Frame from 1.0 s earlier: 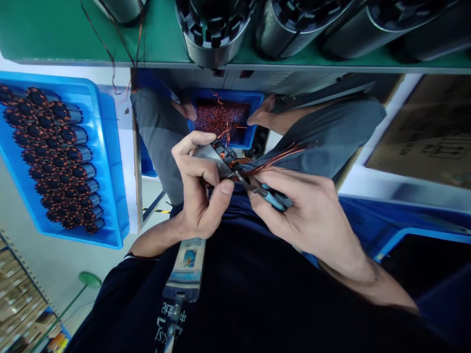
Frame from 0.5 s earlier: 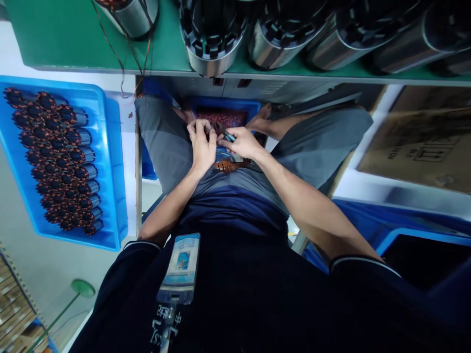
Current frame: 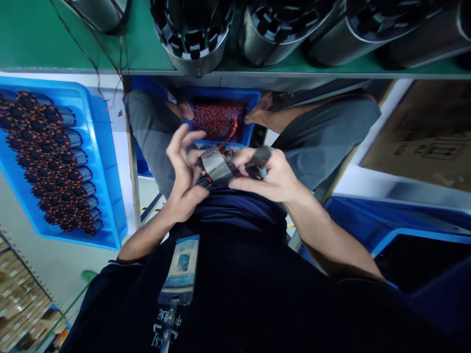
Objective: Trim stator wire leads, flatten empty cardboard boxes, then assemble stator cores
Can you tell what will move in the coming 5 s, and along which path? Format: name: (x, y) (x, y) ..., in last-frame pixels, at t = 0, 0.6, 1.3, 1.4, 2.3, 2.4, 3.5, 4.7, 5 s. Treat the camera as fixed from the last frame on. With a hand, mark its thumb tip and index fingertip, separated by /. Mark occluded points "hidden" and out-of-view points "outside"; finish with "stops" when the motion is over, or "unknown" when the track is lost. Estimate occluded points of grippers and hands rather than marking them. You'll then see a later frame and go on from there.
copper-wound stator: (216, 165) (217, 169) (217, 171) (219, 172) (224, 174) (225, 174) (216, 145) (230, 180) (229, 176)
blue-handled wire cutters: (258, 164) (284, 171) (270, 198) (271, 199) (268, 193) (269, 193) (252, 149) (265, 185) (259, 181)
left hand: (203, 201)/(193, 134) (233, 193)/(228, 145) (217, 188)/(224, 148) (222, 191)/(226, 149) unknown
right hand: (221, 194)/(226, 174) (237, 177)/(240, 173) (261, 200)/(238, 173) (260, 199)/(235, 170) (252, 193)/(236, 162) (251, 191)/(235, 165) (245, 155)/(235, 128) (256, 184)/(234, 154) (247, 173)/(230, 152)

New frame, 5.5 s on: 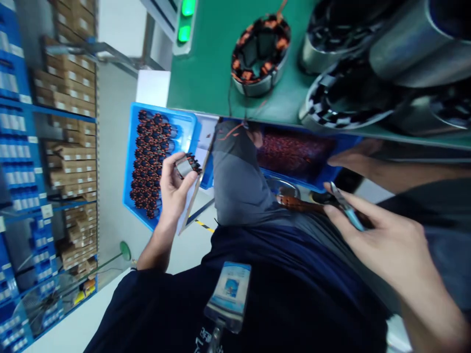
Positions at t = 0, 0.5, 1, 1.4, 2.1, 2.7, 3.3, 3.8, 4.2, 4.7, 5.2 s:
copper-wound stator: (187, 168) (181, 130) (178, 124) stops
copper-wound stator: (260, 57) (260, 57) (260, 57) (239, 76) (310, 229) (296, 193) (309, 206) (289, 163) (289, 172) (311, 222) (311, 222)
blue-handled wire cutters: (344, 206) (318, 206) (312, 210) (313, 217) outside (420, 290) (359, 266) (310, 180) (320, 167) (377, 261) (380, 278)
left hand: (199, 172)/(182, 156) (187, 138)/(179, 122) (174, 118)/(152, 100) (283, 69)/(240, 57) (329, 271)/(343, 232) (308, 214)/(289, 197) (331, 260)/(307, 218) (301, 157)/(289, 158) (304, 184)/(299, 165) (308, 223)/(326, 201) (320, 251)/(332, 208)
right hand: (329, 210)/(329, 191) (305, 211)/(306, 195) (298, 210)/(296, 198) (302, 217)/(294, 203) (354, 230)/(339, 232) (379, 269)/(363, 268) (338, 257)/(329, 260) (311, 160)/(295, 182) (302, 165)/(305, 184) (317, 253)/(316, 236) (355, 268)/(336, 220)

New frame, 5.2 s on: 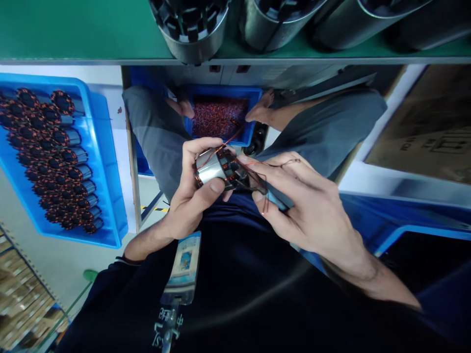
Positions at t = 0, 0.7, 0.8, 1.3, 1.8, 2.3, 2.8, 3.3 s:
copper-wound stator: (216, 169) (215, 166) (218, 166) (227, 172) (229, 172) (217, 162) (223, 168) (64, 150)
blue-handled wire cutters: (265, 191) (263, 182) (262, 181) (268, 183) (261, 180) (261, 169) (264, 185) (252, 163)
left hand: (222, 190)/(223, 148) (213, 165)/(213, 155) (220, 167)/(216, 157) (236, 176)/(228, 166) (229, 155)/(219, 163) (218, 154)/(217, 143) (225, 168)/(225, 151) (88, 150)/(56, 137)
right hand: (255, 192)/(229, 158) (252, 178)/(232, 145) (250, 179)/(235, 144) (251, 179)/(238, 145) (249, 173)/(227, 155) (250, 170)/(233, 136) (248, 177)/(226, 158) (242, 166)/(238, 152)

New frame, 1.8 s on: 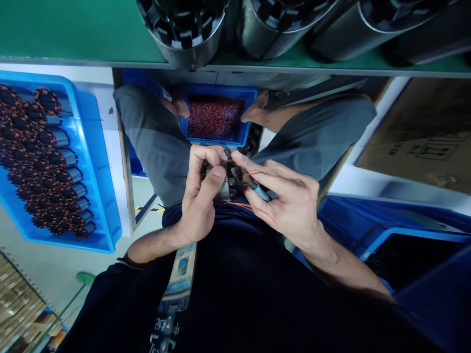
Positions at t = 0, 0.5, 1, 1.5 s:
copper-wound stator: (224, 180) (212, 170) (219, 177) (49, 154)
blue-handled wire cutters: (257, 187) (257, 176) (260, 193) (247, 166)
left hand: (225, 164)/(214, 170) (214, 164)/(212, 150) (221, 178)/(221, 158) (76, 154)/(40, 140)
right hand: (245, 180)/(223, 162) (245, 176)/(229, 142) (244, 184)/(221, 165) (237, 169)/(234, 155)

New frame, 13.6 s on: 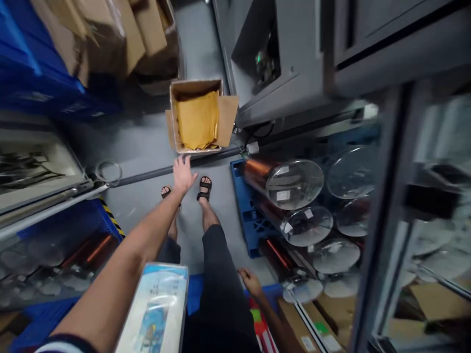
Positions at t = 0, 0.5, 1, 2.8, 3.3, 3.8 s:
cardboard box with yellow sheets: (199, 118) (197, 121) (142, 171) (163, 173) (155, 175) (141, 177)
left hand: (195, 174)/(189, 159) (192, 162)/(196, 162) (164, 214)/(168, 208) (182, 181)/(191, 186) (175, 192)/(177, 182) (158, 195)/(156, 188)
right hand: (233, 270)/(243, 281) (224, 201)/(225, 206) (176, 175)/(185, 180) (184, 192)/(192, 188) unknown

